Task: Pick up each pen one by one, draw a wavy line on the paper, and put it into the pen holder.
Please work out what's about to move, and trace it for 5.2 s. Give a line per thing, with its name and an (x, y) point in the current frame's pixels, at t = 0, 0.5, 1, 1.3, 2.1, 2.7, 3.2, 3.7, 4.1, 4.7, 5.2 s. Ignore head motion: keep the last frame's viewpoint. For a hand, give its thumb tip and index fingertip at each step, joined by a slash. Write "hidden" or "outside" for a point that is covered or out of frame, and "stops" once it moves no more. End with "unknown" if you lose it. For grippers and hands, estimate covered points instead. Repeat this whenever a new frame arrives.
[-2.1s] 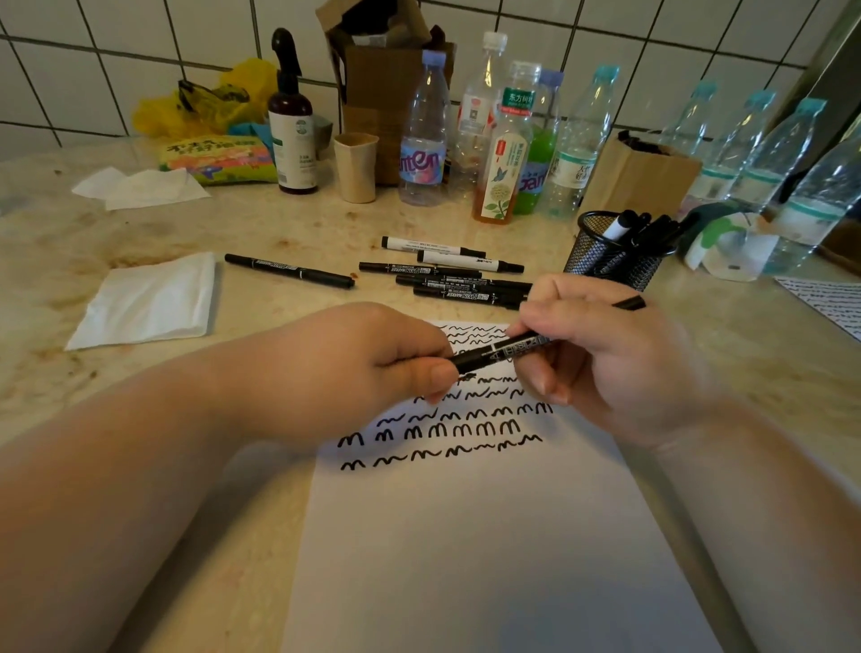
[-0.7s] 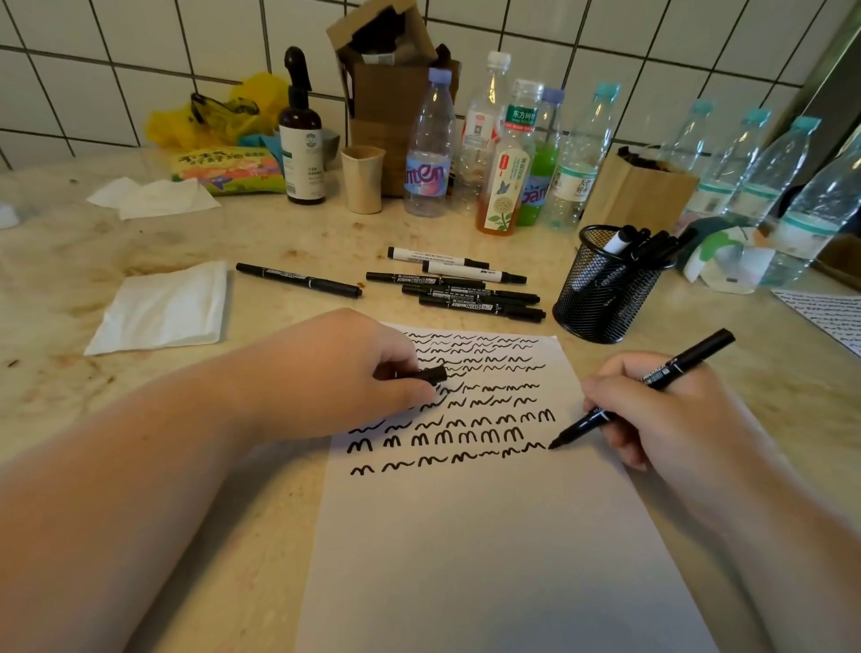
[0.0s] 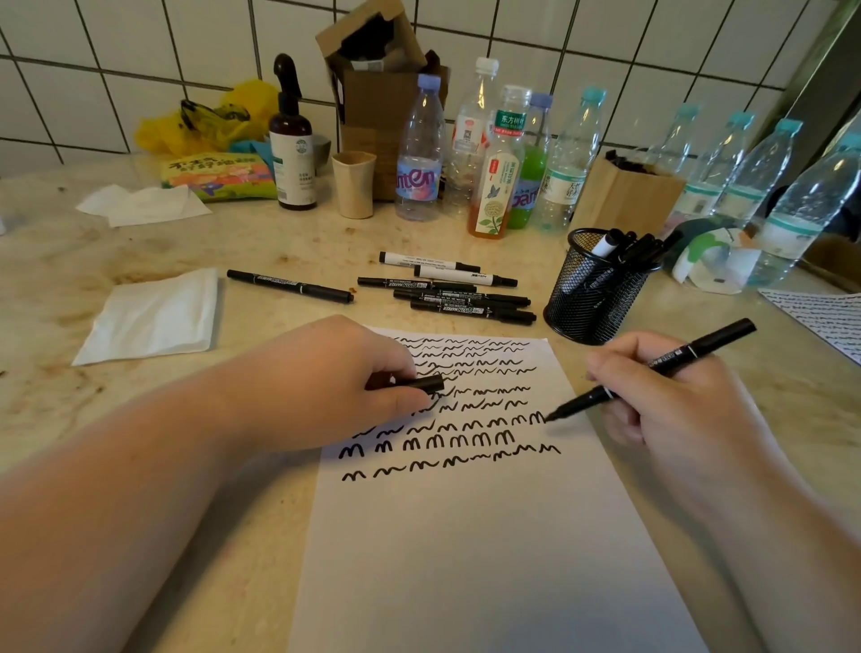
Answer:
black marker pen: (651, 370) (571, 378) (513, 394) (509, 404) (658, 241) hidden hidden hidden hidden hidden hidden
black marker pen: (461, 296) (461, 296) (461, 296) (461, 296) (461, 296) (452, 296) (467, 299) (508, 331) (582, 334) (458, 414) (436, 455)
left hand: (432, 394)/(416, 400) (446, 398)/(448, 393) (457, 388)/(447, 400) (455, 398)/(436, 419) (429, 379)/(422, 391) (428, 380)/(414, 398) (410, 367)/(424, 378) (440, 350)/(434, 369) (419, 353)/(381, 406) (413, 371)/(400, 375) (417, 383)/(404, 382)
right hand: (581, 355)/(598, 390) (562, 384)/(546, 371) (534, 396)/(512, 390) (534, 396)/(506, 399) (690, 226)/(655, 231) (499, 305)/(490, 300) (478, 311)/(482, 309) (456, 331)/(455, 352) (552, 341)/(535, 354) (411, 420)/(404, 431) (389, 451)/(387, 465)

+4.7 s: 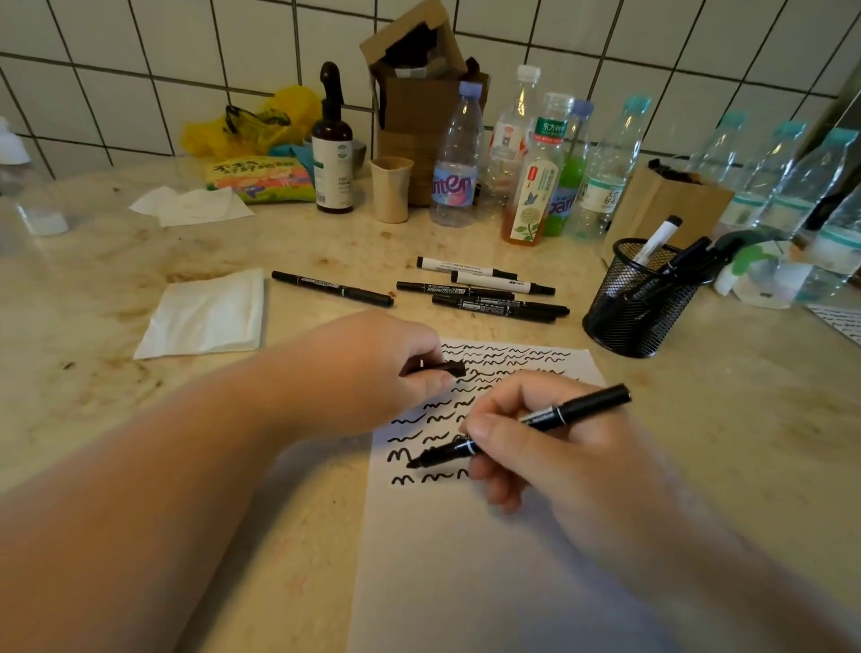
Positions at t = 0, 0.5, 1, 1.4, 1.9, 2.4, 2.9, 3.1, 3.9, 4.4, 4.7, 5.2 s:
black marker pen: (519, 425) (494, 466) (526, 454) (609, 376) (546, 381) (547, 361) (763, 224) (722, 219) hidden hidden hidden hidden
black marker pen: (494, 308) (494, 308) (494, 308) (494, 308) (494, 308) (494, 308) (494, 308) (494, 308) (489, 308) (529, 323) (561, 361) (616, 375)
left hand: (458, 377)/(444, 381) (463, 390)/(448, 388) (465, 387)/(450, 391) (457, 382)/(471, 379) (475, 382)/(483, 384) (485, 374)/(484, 381) (473, 426)/(470, 385) (473, 423)/(473, 382) (474, 419)/(474, 376) (469, 376)/(470, 386) (497, 376)/(504, 371) (465, 352)/(453, 402)
right hand: (468, 428)/(460, 439) (445, 458)/(443, 472) (476, 447)/(482, 468) (586, 346)/(559, 364) (529, 368)/(521, 372) (538, 344)/(524, 350) (759, 209)/(726, 207) (717, 193)/(697, 201) (508, 314)/(507, 307) (513, 356)/(507, 351) (517, 365)/(515, 358) (579, 368)/(582, 374)

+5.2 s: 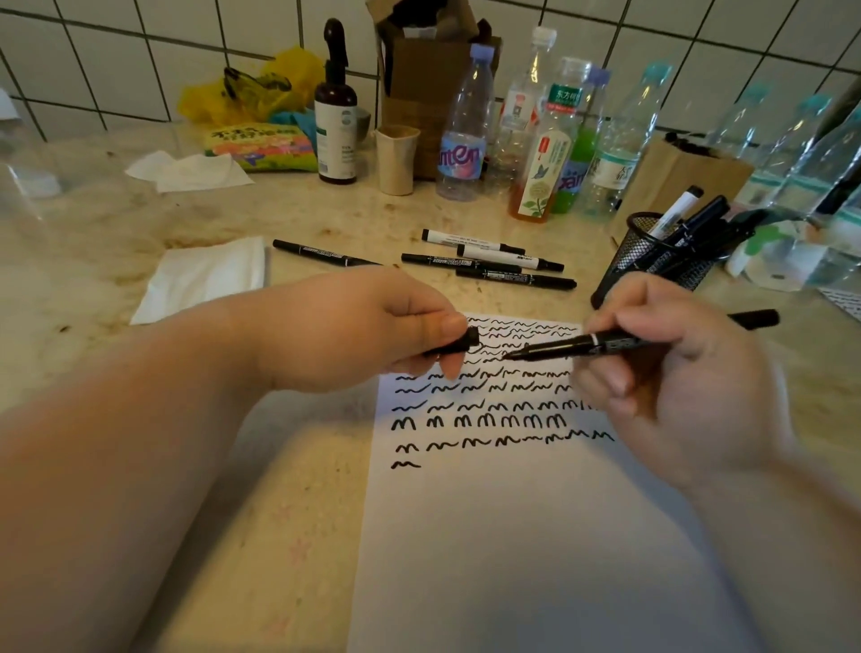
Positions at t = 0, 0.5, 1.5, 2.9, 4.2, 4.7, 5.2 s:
black marker pen: (640, 338) (549, 417) (626, 346) (632, 300) hidden hidden hidden
black marker pen: (517, 277) (517, 277) (517, 277) (517, 277) (512, 286) (572, 281) (576, 337)
left hand: (475, 320)/(461, 372) (480, 366)/(462, 370) (481, 367)/(476, 364) (494, 349)/(504, 332) (488, 357)/(488, 352) (492, 355)/(490, 360) (519, 361)/(522, 350)
right hand: (595, 337)/(597, 344) (489, 407)/(487, 431) (578, 321)/(580, 352) (614, 261)/(586, 291) (527, 280)/(524, 273) (544, 293)/(540, 290) (553, 302)/(537, 339)

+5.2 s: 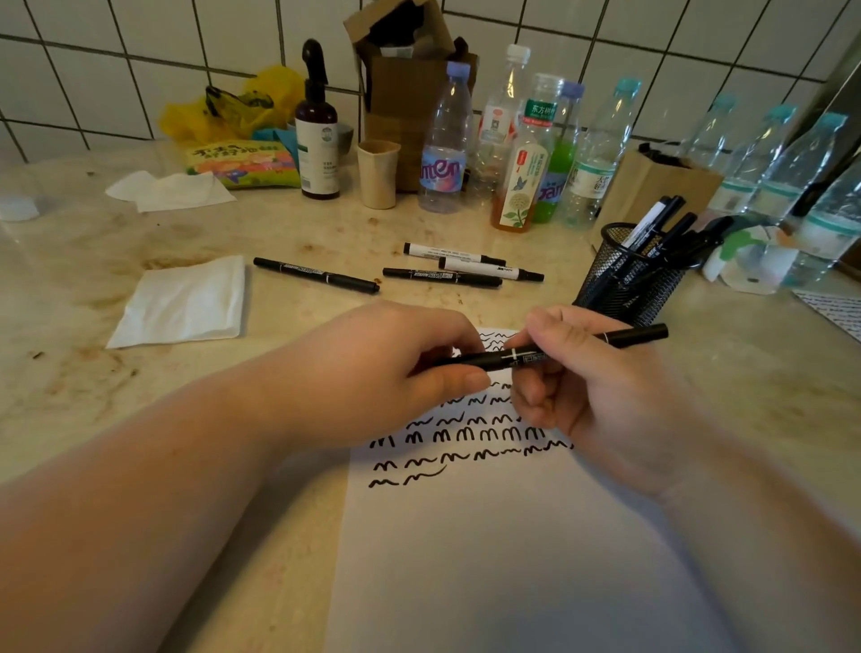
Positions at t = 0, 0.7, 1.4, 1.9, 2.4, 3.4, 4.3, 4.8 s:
black marker pen: (545, 351) (552, 405) (553, 413) (594, 347) (531, 358) (706, 213) hidden hidden
black marker pen: (443, 277) (443, 277) (443, 277) (443, 277) (443, 277) (443, 277) (439, 279) (524, 322)
left hand: (493, 375)/(497, 363) (460, 380)/(426, 400) (463, 384)/(440, 394) (457, 379)/(462, 369) (465, 375)/(465, 374) (472, 385)/(472, 358) (469, 385)/(469, 363) (464, 382)/(467, 378)
right hand: (521, 318)/(509, 353) (509, 400)/(503, 427) (511, 411)/(504, 436) (562, 330)/(550, 351) (523, 359)/(511, 356) (707, 195)/(694, 194) (469, 277)/(451, 258) (506, 354)/(521, 356)

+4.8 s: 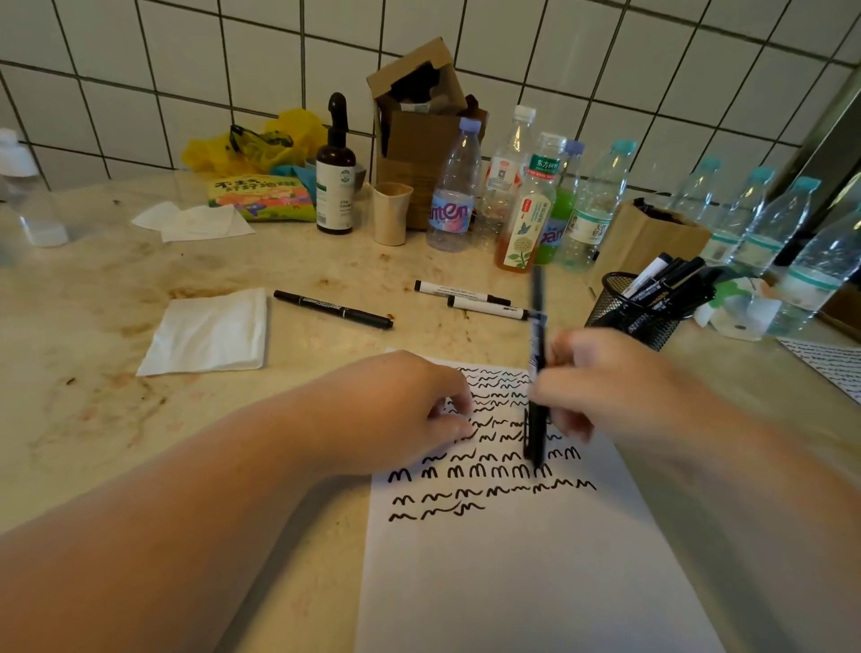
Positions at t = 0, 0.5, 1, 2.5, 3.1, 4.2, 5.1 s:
black marker pen: (537, 368) (594, 427) (599, 442) (606, 461) (612, 419) (558, 404) (684, 266)
left hand: (477, 419)/(478, 415) (508, 420)/(523, 419) (511, 426)/(491, 460) (479, 421)/(461, 428) (488, 433)/(489, 424) (490, 411)/(493, 406) (483, 419)/(480, 412)
right hand: (519, 396)/(532, 398) (581, 404)/(526, 403) (554, 425)/(527, 422) (541, 452)/(560, 483) (586, 396)/(563, 410) (560, 397)/(549, 402) (686, 232)/(693, 231)

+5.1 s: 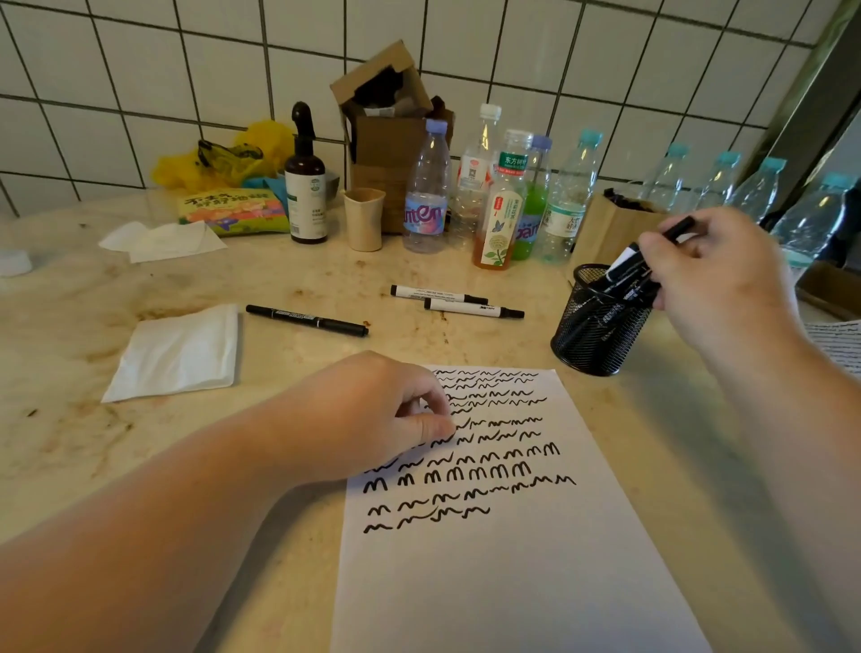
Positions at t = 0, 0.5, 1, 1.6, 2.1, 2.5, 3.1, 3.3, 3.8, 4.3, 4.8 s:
white marker with black cap: (439, 295) (439, 295) (435, 296) (435, 300) (485, 277) (556, 419) (551, 425) (562, 423) (602, 421) (575, 450) (579, 445)
white marker with black cap: (474, 308) (474, 308) (459, 308) (465, 348) (481, 390) stops
left hand: (458, 423)/(457, 415) (458, 419)/(455, 421) (456, 417)/(455, 417) (459, 414)/(459, 415) (454, 420)/(455, 423) (471, 432)/(459, 430) (487, 451)/(464, 459) (486, 434)/(466, 457) (471, 417)/(443, 437) (464, 443)/(419, 447) (462, 441)/(424, 444)
right hand: (647, 222)/(655, 220) (504, 301)/(498, 292) (470, 310)/(468, 287) (442, 305)/(454, 308) (473, 311)/(473, 311) (524, 423)/(497, 431) (531, 394)/(479, 413) (522, 406)/(490, 413) (543, 415)/(536, 452) (519, 454)/(537, 472) (529, 449)/(551, 470)

